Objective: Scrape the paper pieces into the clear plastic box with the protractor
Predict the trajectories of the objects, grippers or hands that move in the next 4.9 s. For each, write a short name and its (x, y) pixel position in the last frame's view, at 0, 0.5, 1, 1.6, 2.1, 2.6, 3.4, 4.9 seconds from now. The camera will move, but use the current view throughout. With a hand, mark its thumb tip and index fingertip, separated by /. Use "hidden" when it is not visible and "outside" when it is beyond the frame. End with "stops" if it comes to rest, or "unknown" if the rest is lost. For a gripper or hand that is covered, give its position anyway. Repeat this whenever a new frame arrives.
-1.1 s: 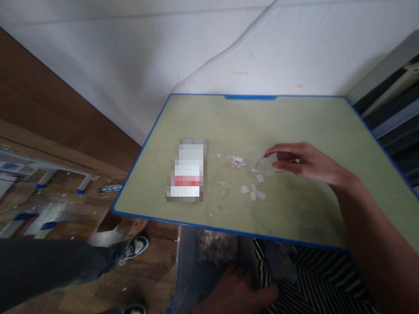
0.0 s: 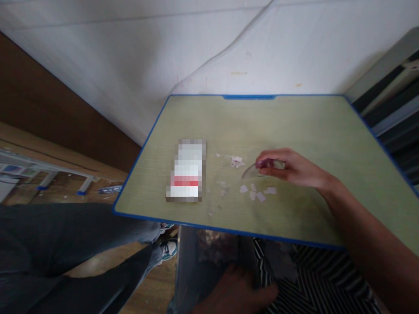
clear plastic protractor: (254, 171) (276, 195) (274, 195) (308, 234) (290, 170) (258, 170) (224, 174) (213, 208)
bunch of white paper squares: (257, 192) (286, 209) (286, 212) (305, 256) hidden hidden hidden hidden
left hand: (261, 308)/(277, 287) (259, 306)/(274, 286) (255, 306)/(270, 289) (246, 301)/(270, 280) (251, 305)/(272, 280) (255, 311)/(274, 290) (256, 312)/(277, 292) (258, 308)/(278, 289)
right hand: (255, 171)/(255, 173) (279, 193)/(280, 197) (277, 198)/(280, 199) (313, 240)/(318, 245) (294, 173)/(298, 175) (264, 172)/(267, 175) (230, 175)/(232, 176) (221, 209)/(222, 212)

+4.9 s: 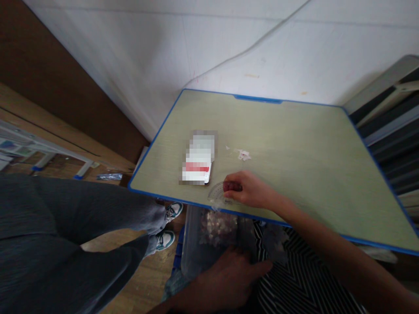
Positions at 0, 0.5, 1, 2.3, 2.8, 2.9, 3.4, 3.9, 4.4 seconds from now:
clear plastic protractor: (220, 194) (219, 198) (219, 199) (237, 214) (261, 161) (264, 163) (262, 164) (258, 166) (257, 167)
clump of white paper scraps: (244, 156) (244, 156) (244, 156) (244, 156) (245, 165) (248, 166) (248, 175) (246, 180) (243, 174)
right hand: (226, 195)/(228, 198) (226, 201)/(226, 203) (226, 202)/(225, 204) (242, 214)/(247, 220) (262, 159)/(267, 163) (265, 163)/(269, 166) (263, 165)/(266, 168) (262, 166)/(267, 172) (259, 166)/(265, 173)

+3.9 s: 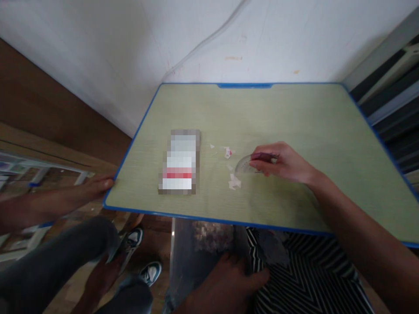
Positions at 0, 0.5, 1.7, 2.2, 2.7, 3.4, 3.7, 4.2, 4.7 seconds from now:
clear plastic protractor: (246, 165) (246, 166) (241, 171) (250, 188) (246, 188) (258, 188) (260, 191) (256, 177) (260, 173)
clump of white paper scraps: (234, 181) (231, 175) (233, 200) (233, 204) stops
left hand: (250, 297)/(268, 280) (250, 294)/(266, 277) (251, 292)/(264, 272) (249, 294)/(264, 272) (244, 290)/(267, 271) (240, 288)/(269, 264) stops
right hand: (250, 164)/(257, 170) (248, 165)/(255, 172) (244, 170)/(250, 176) (250, 187)/(261, 192) (248, 184)/(262, 189) (257, 186)/(271, 189) (259, 189)/(273, 191) (257, 173)/(271, 180) (259, 170)/(272, 176)

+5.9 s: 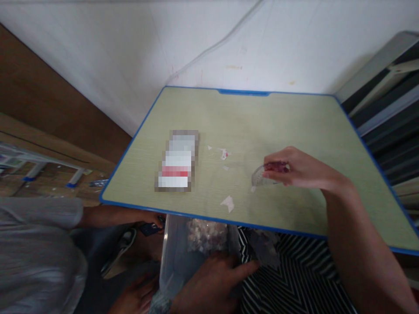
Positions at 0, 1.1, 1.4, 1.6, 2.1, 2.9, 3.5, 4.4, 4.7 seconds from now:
clear plastic protractor: (261, 176) (253, 168) (262, 182) (262, 182) (247, 165) (258, 184) (242, 188) (245, 190) (252, 181)
clump of white paper scraps: (228, 203) (228, 203) (228, 203) (228, 203) (228, 203) (228, 203) (233, 204) (254, 201) (260, 203)
right hand: (260, 173)/(278, 178) (256, 167)/(267, 173) (263, 177)/(279, 181) (262, 179)/(279, 182) (249, 164)/(260, 172) (260, 182)/(278, 186) (243, 186)/(256, 191) (247, 190)/(262, 192) (256, 181)/(265, 185)

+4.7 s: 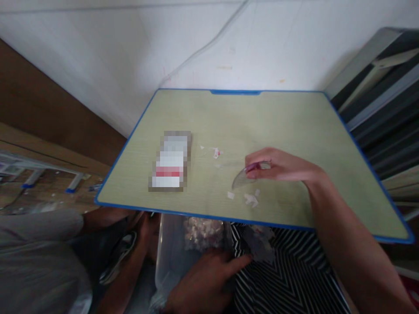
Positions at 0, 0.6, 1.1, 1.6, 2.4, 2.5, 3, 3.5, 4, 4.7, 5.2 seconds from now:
clear plastic protractor: (243, 178) (270, 207) (273, 205) (256, 172) (232, 152) (230, 154) (226, 151) (229, 150) (236, 151) (219, 149) (208, 143)
clump of white paper scraps: (251, 199) (268, 222) (267, 242) hidden hidden hidden hidden hidden hidden hidden hidden
red-and-white paper scrap: (217, 153) (217, 153) (217, 153) (217, 153) (217, 153) (217, 153) (214, 153) (224, 155) (227, 158) stops
left hand: (224, 286)/(254, 261) (225, 285)/(251, 256) (226, 285)/(251, 256) (226, 286)/(251, 257) (230, 273)/(253, 258) (232, 272)/(253, 258) (234, 273)/(253, 257) (232, 278)/(252, 258) (232, 274)/(252, 258) (229, 272)/(251, 258) unknown
right hand: (246, 178)/(256, 181) (270, 203)/(285, 209) (277, 204)/(287, 214) (261, 171)/(272, 180) (235, 150)/(244, 157) (234, 153)/(241, 159) (230, 150)/(237, 157) (236, 147)/(241, 153) (240, 147)/(246, 155) (223, 145)/(227, 151) (212, 140)/(215, 145)

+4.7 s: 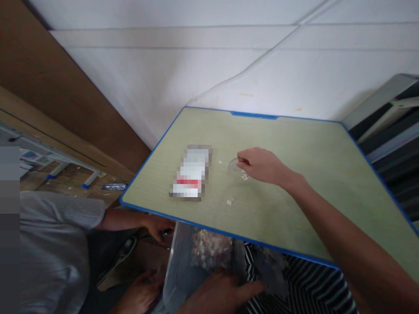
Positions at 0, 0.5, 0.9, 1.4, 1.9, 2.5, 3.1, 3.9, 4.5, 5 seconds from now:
clear plastic protractor: (236, 166) (227, 159) (235, 163) (234, 167) (238, 170) (238, 170) (246, 168) (241, 169) (254, 162) (274, 204)
red-and-white paper scrap: (244, 175) (244, 175) (244, 175) (244, 175) (244, 175) (244, 175) (250, 175) (249, 176) (249, 172) (272, 213)
right hand: (241, 163)/(243, 168) (231, 156)/(232, 161) (238, 160)/(240, 166) (239, 163)/(241, 169) (242, 166)/(250, 173) (241, 168)/(250, 173) (250, 166)/(259, 171) (245, 167)/(253, 171) (258, 160)/(258, 166) (277, 202)/(269, 210)

